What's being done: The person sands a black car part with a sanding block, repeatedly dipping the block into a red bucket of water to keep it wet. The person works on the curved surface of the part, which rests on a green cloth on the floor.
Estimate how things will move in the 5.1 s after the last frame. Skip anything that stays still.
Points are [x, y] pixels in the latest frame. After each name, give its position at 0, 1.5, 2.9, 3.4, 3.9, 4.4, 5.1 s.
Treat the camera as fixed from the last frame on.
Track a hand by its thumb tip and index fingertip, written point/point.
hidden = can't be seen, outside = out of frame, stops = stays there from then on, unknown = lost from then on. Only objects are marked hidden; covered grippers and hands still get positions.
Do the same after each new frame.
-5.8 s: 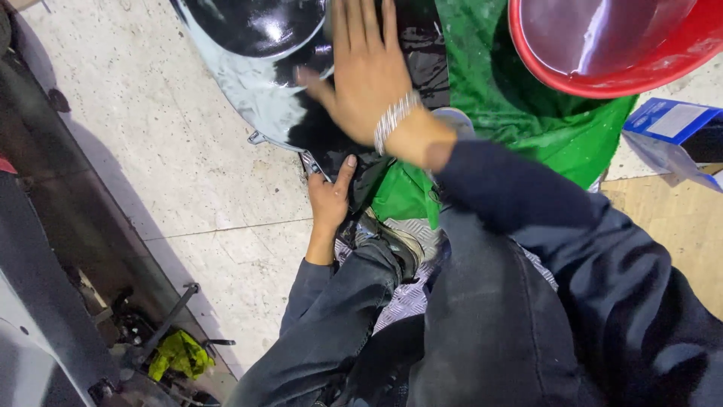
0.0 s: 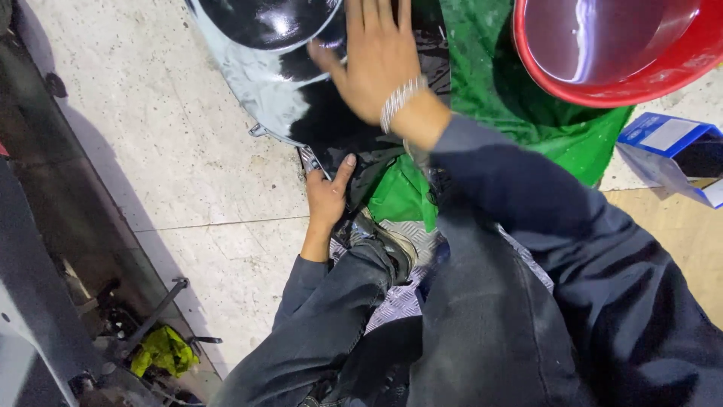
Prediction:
dark sanding block: hidden [284, 105] [319, 123] [337, 99] [345, 79] [351, 88] [335, 131]
left hand: [349, 161]/[342, 180] [349, 174]/[346, 172] [356, 170]/[344, 179] [360, 176]/[345, 177] stops

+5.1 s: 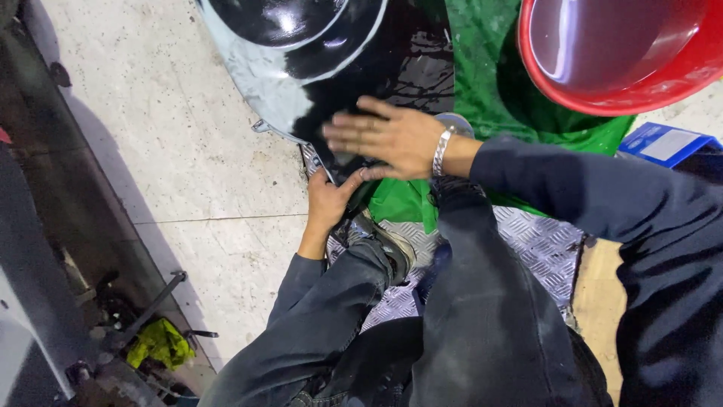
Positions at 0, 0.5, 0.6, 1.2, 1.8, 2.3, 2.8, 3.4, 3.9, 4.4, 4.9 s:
dark sanding block: [337, 131] [320, 80] [315, 125] [303, 99] [311, 132] [305, 122] [299, 93] [307, 116] [323, 50] [308, 112] [307, 76]
left hand: [363, 174]/[349, 177] [360, 176]/[347, 181] [358, 177]/[346, 177] [362, 179]/[343, 175] [354, 183]/[344, 178] [355, 179]/[350, 179] [361, 182]/[349, 177] [352, 185]/[345, 180] [357, 180]/[345, 183] stops
right hand: [358, 170]/[327, 130] [326, 147]/[303, 89] [329, 171]/[302, 118] [316, 174]/[287, 121] [329, 190]/[299, 145] [322, 187]/[296, 140] [306, 166]/[288, 115] [318, 187]/[300, 128] [303, 141]/[302, 75] [308, 176]/[293, 123] [311, 159]/[290, 103]

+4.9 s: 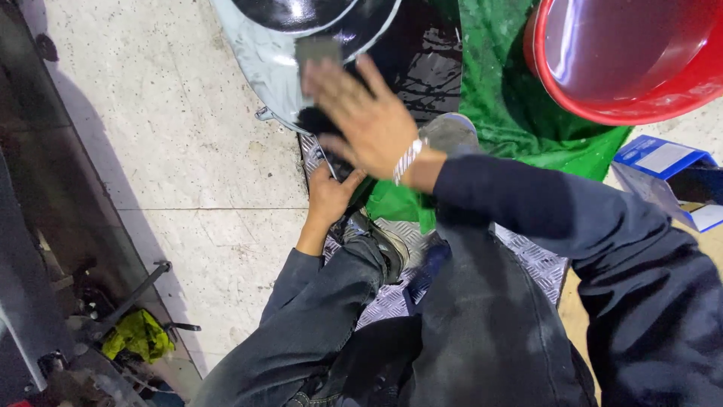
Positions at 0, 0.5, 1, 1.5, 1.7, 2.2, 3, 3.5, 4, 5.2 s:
dark sanding block: [320, 61] [318, 43] [288, 89] [300, 94] [302, 96] [300, 95] [324, 109] [349, 113] stops
right hand: [318, 148]/[301, 88] [308, 134]/[295, 74] [299, 161]/[275, 114] [314, 169]/[283, 115] [314, 163]/[285, 114] [319, 157]/[285, 114] [331, 161]/[308, 121] [354, 143]/[332, 124] [341, 137]/[338, 117] [343, 136]/[350, 128]

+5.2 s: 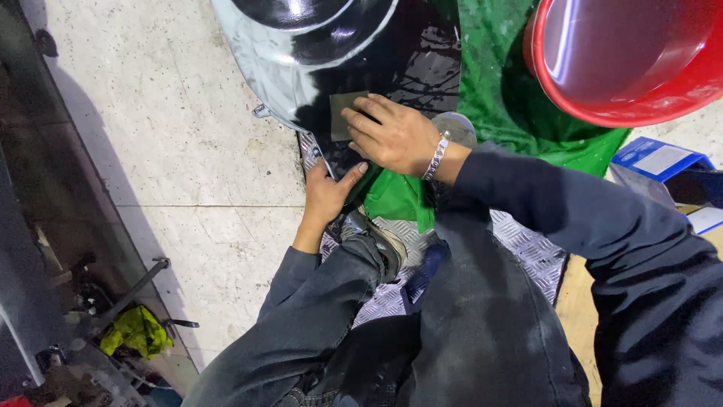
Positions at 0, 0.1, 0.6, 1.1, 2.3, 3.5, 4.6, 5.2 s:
dark sanding block: [350, 115] [350, 116] [354, 116] [353, 116] [671, 20] [317, 120] [345, 54] [342, 91]
left hand: [369, 167]/[346, 168] [368, 167]/[346, 168] [367, 170]/[347, 165] [367, 169]/[347, 168] [364, 172]/[352, 166] [362, 170]/[346, 169] [371, 182]/[363, 176] [373, 181]/[361, 181]
right hand: [345, 136]/[352, 128] [345, 136]/[352, 129] [344, 141]/[331, 132] [339, 141]/[339, 137] [664, 13]/outside [332, 162]/[306, 136] [334, 138]/[322, 75] [341, 165]/[325, 107]

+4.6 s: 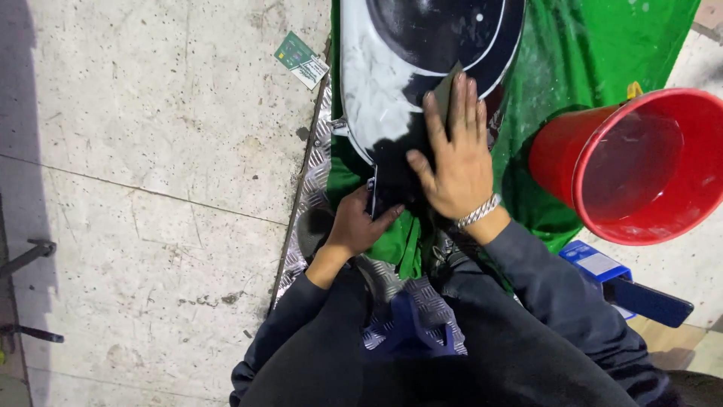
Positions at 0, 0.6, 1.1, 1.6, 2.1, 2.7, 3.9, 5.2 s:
dark sanding block: [454, 96] [433, 125] [401, 142] [401, 148] [415, 132] [389, 119] [393, 121] [409, 130]
black curved car part: [427, 81] [429, 89] [438, 88] [440, 73] [448, 59] [423, 80] [427, 75] [429, 82]
left hand: [402, 211]/[386, 201] [406, 211]/[385, 205] [405, 208]/[387, 203] [403, 199]/[387, 199] [415, 199]/[404, 180] [398, 189]/[389, 163] [401, 184]/[399, 167] [404, 192]/[394, 167]
right hand: [399, 161]/[419, 102] [396, 188]/[405, 131] [378, 199]/[374, 153] [378, 194]/[374, 148] [396, 179]/[394, 130] [367, 177]/[376, 123] [372, 174]/[379, 123] [394, 177]/[400, 127]

